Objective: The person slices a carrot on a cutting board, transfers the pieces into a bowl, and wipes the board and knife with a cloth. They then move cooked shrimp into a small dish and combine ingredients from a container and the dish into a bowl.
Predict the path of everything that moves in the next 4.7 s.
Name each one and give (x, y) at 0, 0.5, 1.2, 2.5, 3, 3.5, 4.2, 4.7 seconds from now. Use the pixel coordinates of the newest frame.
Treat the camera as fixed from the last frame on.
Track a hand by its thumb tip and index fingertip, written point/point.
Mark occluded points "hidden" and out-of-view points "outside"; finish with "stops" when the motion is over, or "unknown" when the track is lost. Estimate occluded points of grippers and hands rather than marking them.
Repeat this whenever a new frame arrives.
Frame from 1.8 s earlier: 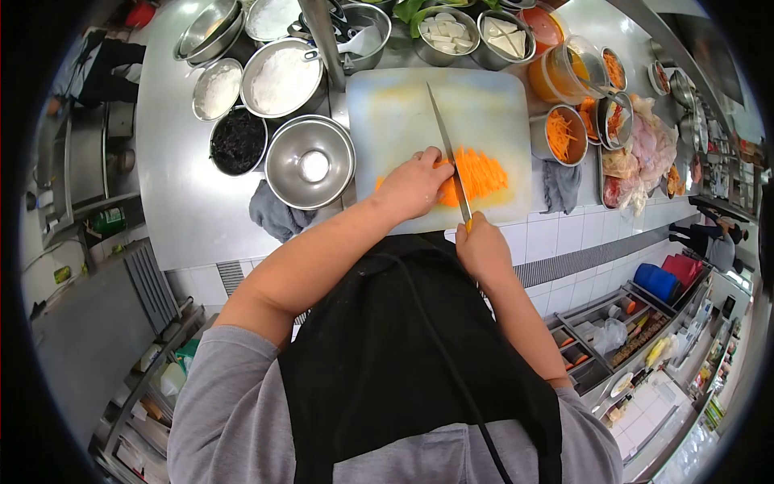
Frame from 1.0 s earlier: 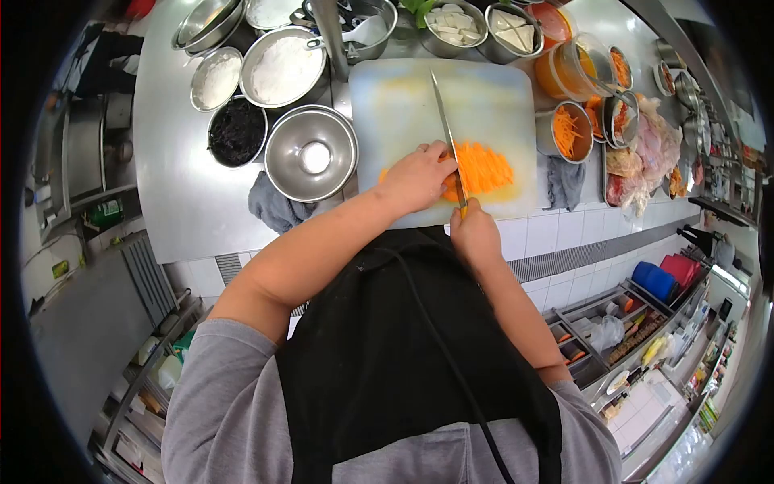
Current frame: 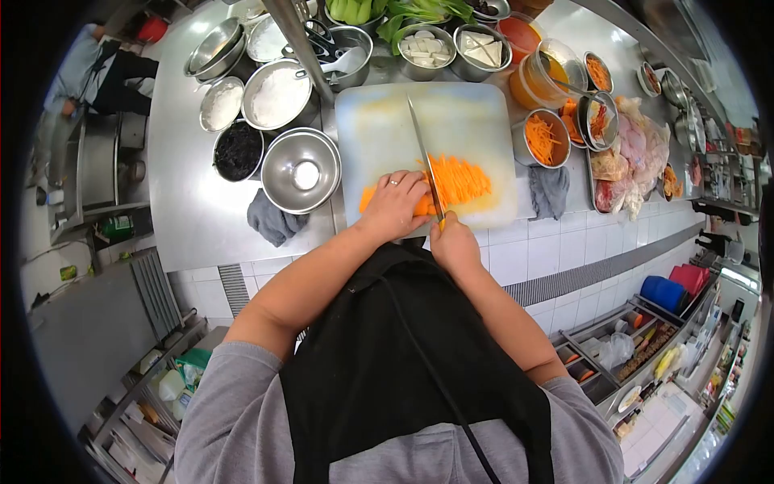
flat carrot slices: (417, 202) (421, 198) (422, 202) (419, 199) (417, 203) (415, 204) (402, 204) (411, 202)
left hand: (424, 214)/(428, 183) (413, 200)/(422, 183) (415, 197)/(424, 180) (412, 195)/(417, 176) (409, 194)/(414, 177) (409, 200)/(415, 178) (401, 214)/(404, 176) (403, 204)/(410, 182)

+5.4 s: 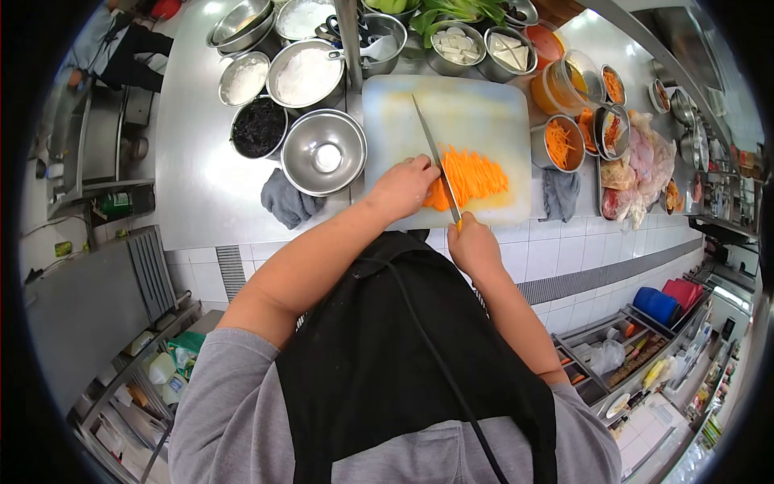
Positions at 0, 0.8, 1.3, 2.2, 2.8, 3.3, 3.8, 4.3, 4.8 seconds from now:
chef's knife with yellow handle: (438, 162) (435, 166) (430, 151) (432, 161) (421, 153) (415, 145) (414, 148) (412, 154) (415, 162)
flat carrot slices: (434, 196) (432, 195) (429, 194) (430, 197) (426, 194) (425, 195) (424, 196) (421, 198) (417, 196)
left hand: (425, 190)/(433, 172) (425, 190)/(432, 171) (422, 192)/(428, 174) (424, 193)/(427, 176) (421, 191)/(422, 172) (421, 191)/(419, 175) (420, 195)/(416, 179) (418, 192)/(414, 185) (410, 194)/(410, 179)
right hand: (451, 221)/(462, 224) (445, 221)/(456, 223) (441, 216)/(452, 217) (444, 222)/(455, 223) (438, 214)/(450, 215) (433, 206)/(445, 207) (431, 210)/(443, 212) (428, 213)/(439, 215) (430, 222)/(442, 223)

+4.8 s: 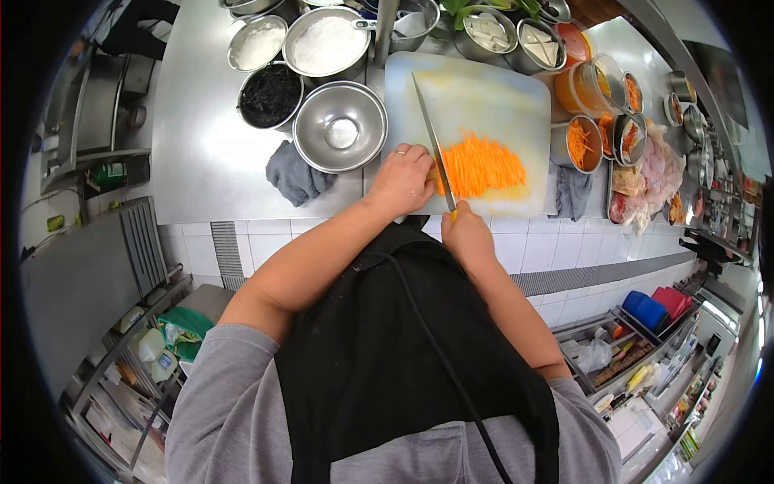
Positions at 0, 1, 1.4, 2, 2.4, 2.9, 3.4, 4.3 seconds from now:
chef's knife with yellow handle: (435, 145) (436, 142) (443, 142) (452, 141) (455, 147) stops
flat carrot slices: (435, 181) (414, 181) (432, 179) (442, 177) (438, 178) (446, 180) (443, 183) (450, 186)
left hand: (429, 179)/(430, 163) (394, 194)/(404, 175) (423, 185)/(434, 171) (440, 175)/(447, 152) (428, 169)/(434, 153) (437, 182)/(451, 163) (434, 199)/(445, 169) (448, 180)/(452, 174)

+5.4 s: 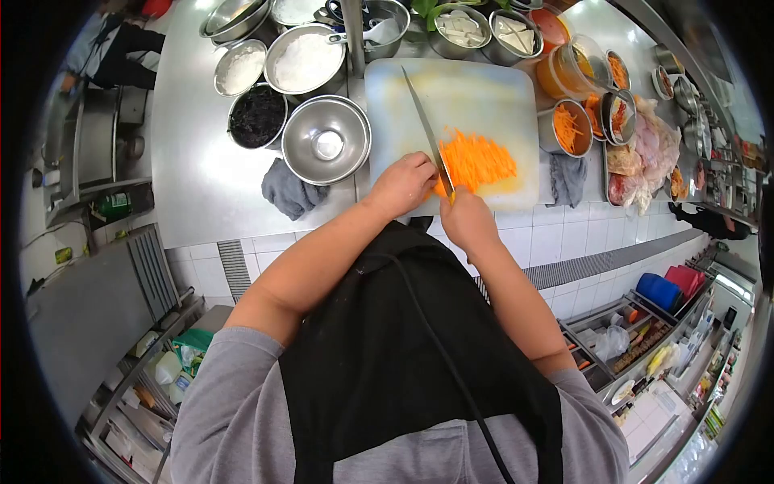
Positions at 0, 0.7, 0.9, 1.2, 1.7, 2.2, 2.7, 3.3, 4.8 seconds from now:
chef's knife with yellow handle: (431, 136) (431, 147) (428, 143) (428, 135) (428, 138) (427, 152) (417, 136) (419, 149) (406, 137)
flat carrot slices: (439, 186) (436, 185) (434, 184) (437, 186) (429, 184) (425, 188) (424, 190) (421, 189) (414, 171)
left hand: (432, 179)/(433, 174) (430, 179)/(431, 173) (431, 178)/(432, 172) (429, 179)/(430, 172) (422, 182)/(425, 172) (419, 186)/(424, 172) (418, 186)/(421, 174) (415, 187)/(419, 176) (406, 171)/(405, 166)
right hand: (444, 196)/(454, 197) (444, 209)/(458, 210) (440, 207)/(452, 208) (441, 199)/(454, 199) (438, 201)/(452, 201) (438, 213)/(449, 214) (430, 202)/(442, 201) (429, 213)/(441, 215) (420, 198)/(435, 198)

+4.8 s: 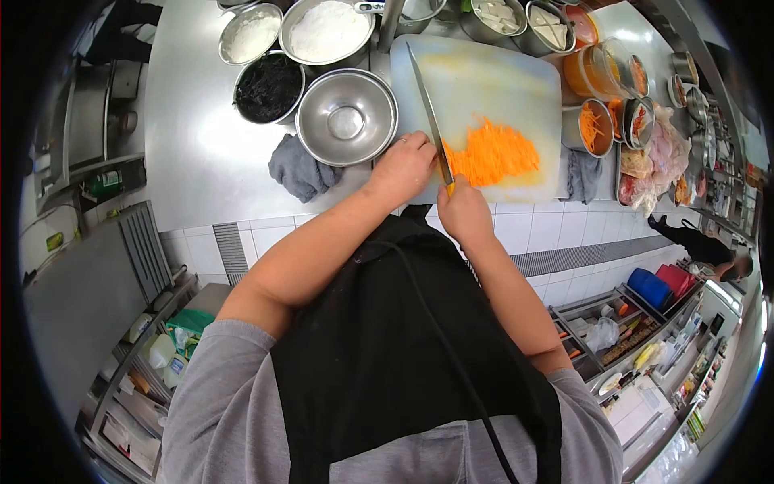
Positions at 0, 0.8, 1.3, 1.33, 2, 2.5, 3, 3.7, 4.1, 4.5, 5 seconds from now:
chef's knife with yellow handle: (432, 120) (522, 132) (602, 124) (603, 123) (624, 190) (616, 171) (583, 186) (532, 164) (532, 159) (541, 152) (594, 159)
pile of julienned carrot strips: (491, 154) (495, 156) (526, 152) (526, 152) (526, 152) (526, 152) (526, 152) (509, 144) (506, 137) (505, 124) (564, 90)
steel bowl of carrot strips: (589, 128) (589, 128) (589, 128) (589, 128) (582, 126) (560, 95) (535, 77) stops
left hand: (431, 157)/(430, 151) (470, 160)/(471, 143) (604, 195)/(632, 164) (605, 192)/(631, 160) (586, 113)/(580, 97) (555, 84)/(543, 87) (456, 155)/(427, 148) (520, 149)/(481, 119) (525, 144)/(494, 107) (519, 129)/(503, 100) (572, 109)/(573, 81)
right hand: (443, 185)/(457, 186) (532, 207)/(549, 201) (614, 180)/(626, 178) (616, 182)/(628, 178) (639, 244)/(648, 235) (636, 215)/(638, 207) (614, 205)/(616, 212) (561, 174)/(561, 177) (559, 168)/(557, 176) (573, 170)/(569, 177) (612, 180)/(609, 195)

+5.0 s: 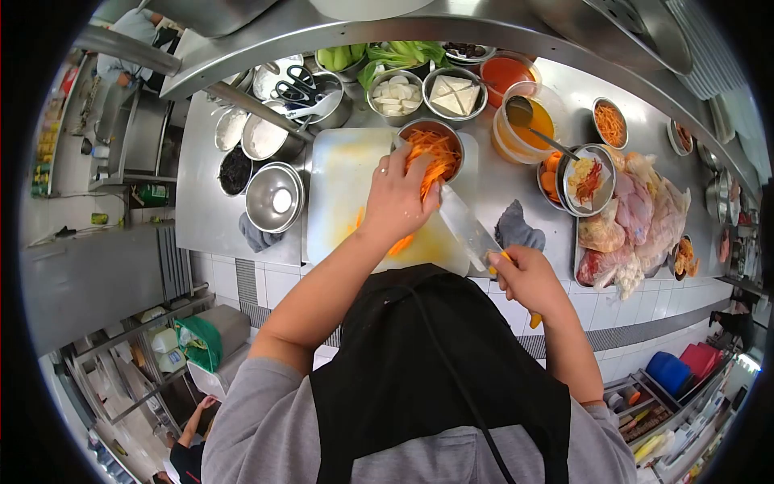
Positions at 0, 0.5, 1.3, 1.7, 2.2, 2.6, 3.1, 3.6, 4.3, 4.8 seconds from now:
chef's knife with yellow handle: (469, 232) (506, 254) (456, 258) (448, 263) (428, 249) (487, 243) (501, 246) (479, 243) (431, 256) (475, 231)
pile of julienned carrot strips: (423, 163) (396, 227) (396, 227) (395, 217) (380, 210) (437, 148) (437, 155) (428, 153) stops
left hand: (433, 181)/(426, 152) (442, 143)/(435, 127) (414, 186)/(407, 165) (403, 229)/(375, 207) (398, 220)/(387, 203) (446, 167)/(439, 148) (429, 147)/(424, 127) (389, 216)/(397, 209) (384, 236)/(372, 221) (410, 169)/(409, 149)
right hand: (490, 256)/(498, 274) (543, 303)/(545, 320) (485, 276)/(493, 286) (479, 284)/(487, 293) (466, 266)/(478, 270) (516, 277)/(522, 295) (526, 285)/(530, 297) (510, 275)/(516, 286) (470, 272)/(482, 275) (515, 269)/(525, 281)

